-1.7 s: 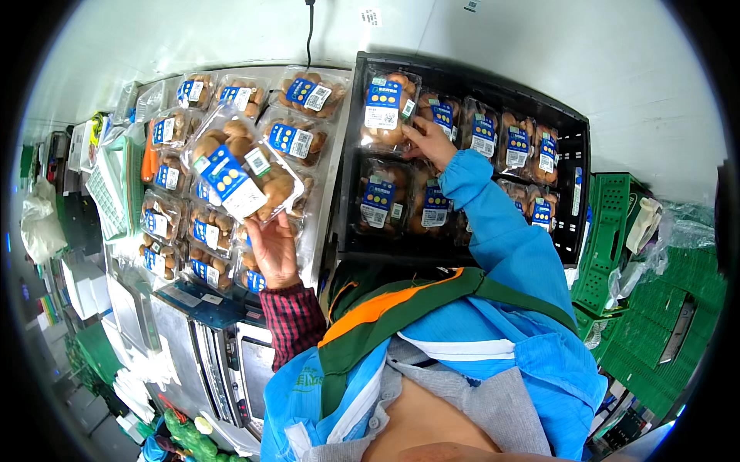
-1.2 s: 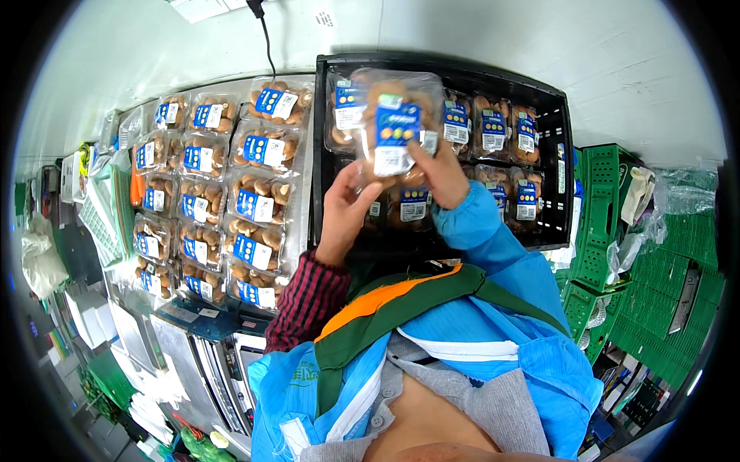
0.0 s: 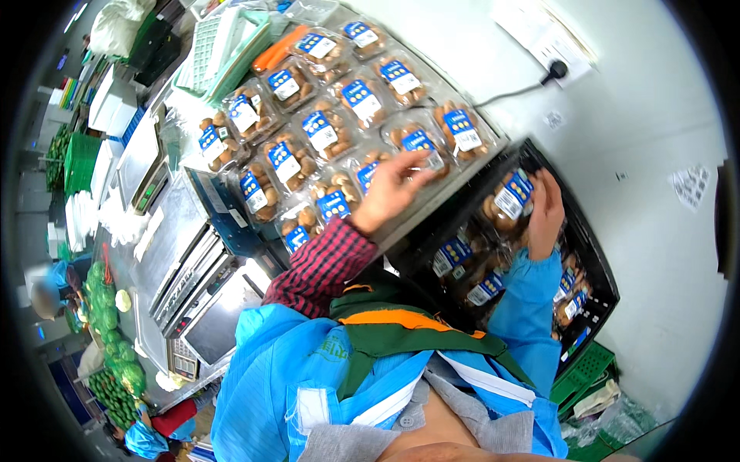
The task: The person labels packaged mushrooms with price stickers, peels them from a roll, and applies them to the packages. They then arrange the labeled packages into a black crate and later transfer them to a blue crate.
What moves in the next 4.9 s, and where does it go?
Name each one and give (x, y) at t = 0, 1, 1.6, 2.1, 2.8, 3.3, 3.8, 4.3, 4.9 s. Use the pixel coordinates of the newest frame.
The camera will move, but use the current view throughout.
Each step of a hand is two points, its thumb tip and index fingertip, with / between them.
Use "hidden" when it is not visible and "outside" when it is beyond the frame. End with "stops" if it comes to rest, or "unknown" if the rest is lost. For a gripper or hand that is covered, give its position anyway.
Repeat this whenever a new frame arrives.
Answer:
clear mushroom pack with blue label: (320, 50) (356, 29) (565, 286) (559, 257) (563, 262) stops
clear mushroom pack with blue label: (247, 113) (263, 102) (334, 87) (544, 223) (578, 298) (570, 283) hidden hidden (577, 294)
clear mushroom pack with blue label: (214, 142) (214, 142) (214, 142) (214, 142) (214, 142) (214, 142) (214, 142) (221, 135) (477, 179)
left hand: (429, 177)/(428, 156) (269, 114)/(263, 111) (312, 119)/(334, 114) (510, 239)/(515, 235) (554, 318)/(568, 293) (539, 296)/(555, 276) (291, 134)/(282, 127) (217, 156)/(219, 158) (436, 219)/(426, 181)
right hand: (540, 185)/(543, 171) (410, 32)/(403, 28) (569, 310)/(567, 299) (557, 274)/(561, 272) (583, 314)/(578, 299) (571, 294)/(574, 292) (555, 164)/(548, 153) (277, 142)/(273, 140) (495, 194)/(511, 171)

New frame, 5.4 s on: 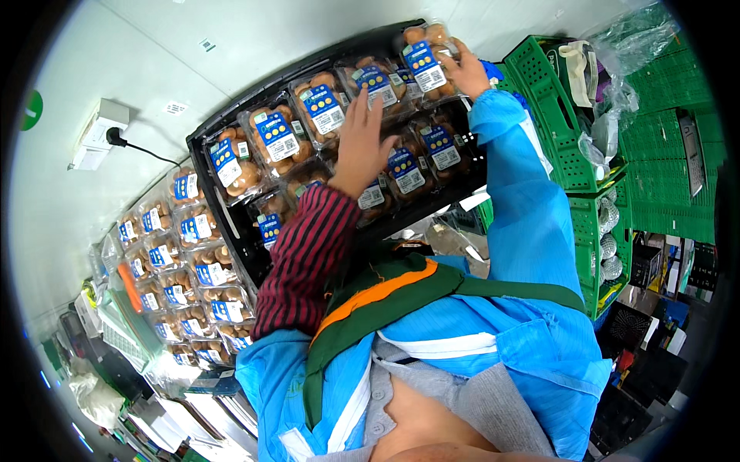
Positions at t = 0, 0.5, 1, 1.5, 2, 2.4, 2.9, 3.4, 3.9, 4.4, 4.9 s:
clear mushroom pack with blue label: (428, 60) (407, 63) (408, 61) (410, 72) stops
blank white backing paper strip: hidden hidden hidden hidden hidden (508, 173) (507, 187) (479, 248) (475, 279) (446, 294) (365, 367)
left hand: (392, 136)/(381, 98) (370, 140)/(368, 106) (365, 145)/(367, 108) (340, 222)/(332, 203) (321, 266)/(309, 256) (314, 262)/(309, 259) (424, 298)/(423, 290) (469, 290)/(467, 285) (423, 344)/(427, 335) (423, 325)/(427, 308) (322, 433)/(311, 427)
right hand: (438, 58)/(452, 41) (416, 56)/(428, 42) (412, 78)/(417, 58) (531, 132)/(525, 126) (545, 156)/(542, 157) (512, 196)/(515, 198) (508, 218)/(509, 218) (454, 313)/(448, 310) (519, 211)/(505, 202) (439, 351)/(428, 346) (472, 176)/(470, 180)

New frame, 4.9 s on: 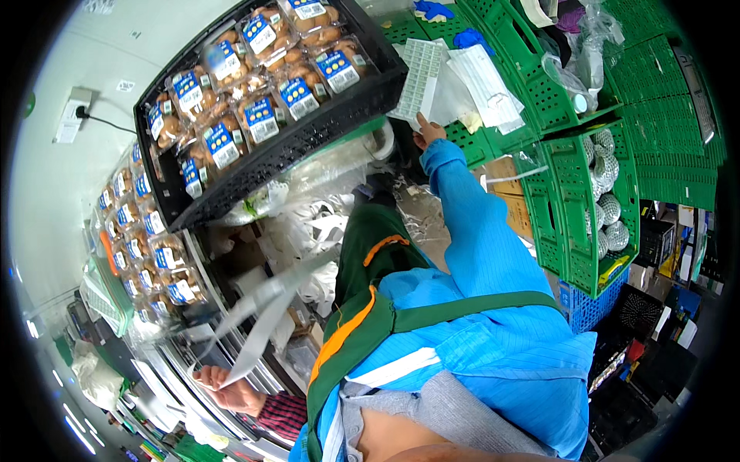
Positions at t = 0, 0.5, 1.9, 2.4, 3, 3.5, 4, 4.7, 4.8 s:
blank white backing paper strip: (260, 318) (199, 288) hidden hidden hidden hidden hidden hidden hidden
strip of green and white stickers: hidden hidden (205, 336) (205, 324) (187, 304) (175, 283) (177, 268) (162, 263) (161, 259)
left hand: (206, 380)/(196, 370) (199, 307)/(186, 287) (190, 352)/(188, 331) (203, 329)/(203, 317) (181, 317)/(183, 297) (172, 292)/(174, 276) (174, 281)/(174, 272) (163, 269)/(164, 260) (165, 267)/(166, 260)
right hand: (417, 116)/(419, 123) (460, 30)/(459, 27) (205, 321)/(197, 324) (190, 306)/(190, 311) (178, 274)/(171, 281) (172, 272)/(171, 278) (166, 240)/(165, 241) (158, 250)/(158, 254) (154, 244)/(154, 246)

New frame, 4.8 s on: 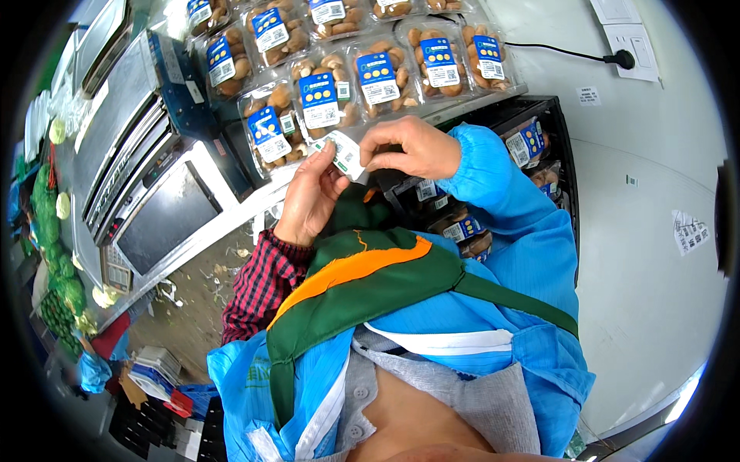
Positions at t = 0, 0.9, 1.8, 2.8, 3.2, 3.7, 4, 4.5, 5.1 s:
strip of green and white stickers: (343, 154) (364, 138) (393, 150) (399, 132) (413, 139) (394, 106) (361, 99) (244, 148) (257, 137)
left hand: (325, 143)/(338, 146) (344, 123)/(365, 125) (378, 129)/(395, 138) (380, 123)/(389, 120) (399, 113)/(418, 117) (366, 83)/(382, 88) (337, 84)/(348, 89) (242, 157)/(257, 141) (250, 141)/(268, 140)
right hand: (376, 162)/(373, 158) (397, 139)/(375, 120) (461, 52)/(456, 43) (513, 59)/(516, 56) (507, 55)/(508, 49) (478, 56)/(471, 44) (388, 103)/(377, 94) (245, 44)/(241, 42) (242, 47)/(236, 39)

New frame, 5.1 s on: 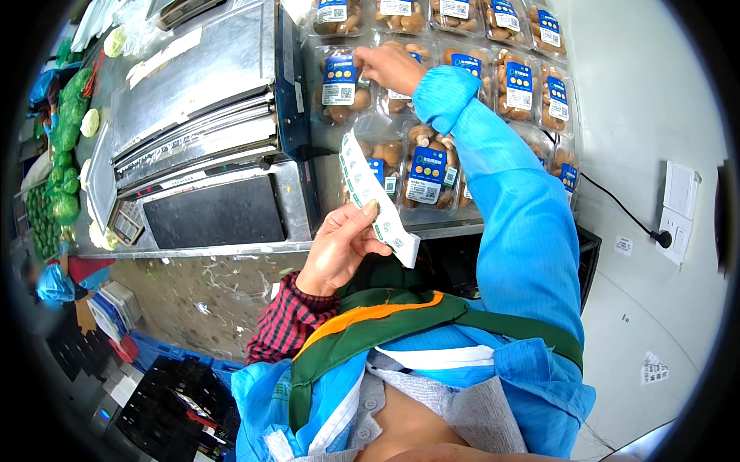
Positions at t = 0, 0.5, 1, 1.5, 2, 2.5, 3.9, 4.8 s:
strip of green and white stickers: (376, 202) (377, 189) (383, 158) (384, 162) (394, 148) (417, 128) (466, 107) (466, 122)
left hand: (368, 203)/(386, 210) (370, 191)/(387, 195) (378, 157)/(392, 163) (379, 162)/(388, 154) (388, 146)/(401, 147) (412, 130)/(422, 135) (466, 104)/(470, 110) (463, 118)/(466, 119)
right hand: (364, 72)/(361, 61) (381, 95)/(371, 89) (420, 185)/(408, 169) (434, 76)/(431, 69) (438, 83)/(435, 75) (450, 159)/(441, 144) (487, 138)/(481, 122) (537, 94)/(538, 91)

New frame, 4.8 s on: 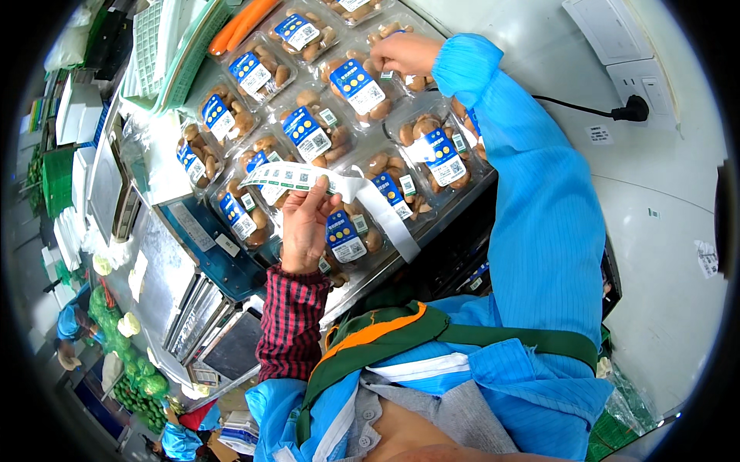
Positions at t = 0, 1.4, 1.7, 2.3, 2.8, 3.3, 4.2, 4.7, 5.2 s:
strip of green and white stickers: (324, 181) (342, 172) (343, 167) (342, 137) (330, 133) (327, 143) (303, 137) (308, 147) (293, 137)
left hand: (318, 182)/(323, 178) (338, 175)/(341, 171) (334, 168)/(343, 165) (317, 131)/(328, 127) (314, 133)/(321, 132) (319, 145)/(322, 136) (277, 129)/(287, 128) (295, 150)/(296, 140) (272, 137)/(277, 134)
right hand: (384, 69)/(383, 65) (434, 34)/(417, 25) (426, 35)/(405, 27) (372, 125)/(346, 101) (379, 36)/(369, 35) outside (313, 127)/(302, 124) (321, 13)/(303, 8) (314, 52)/(299, 44)

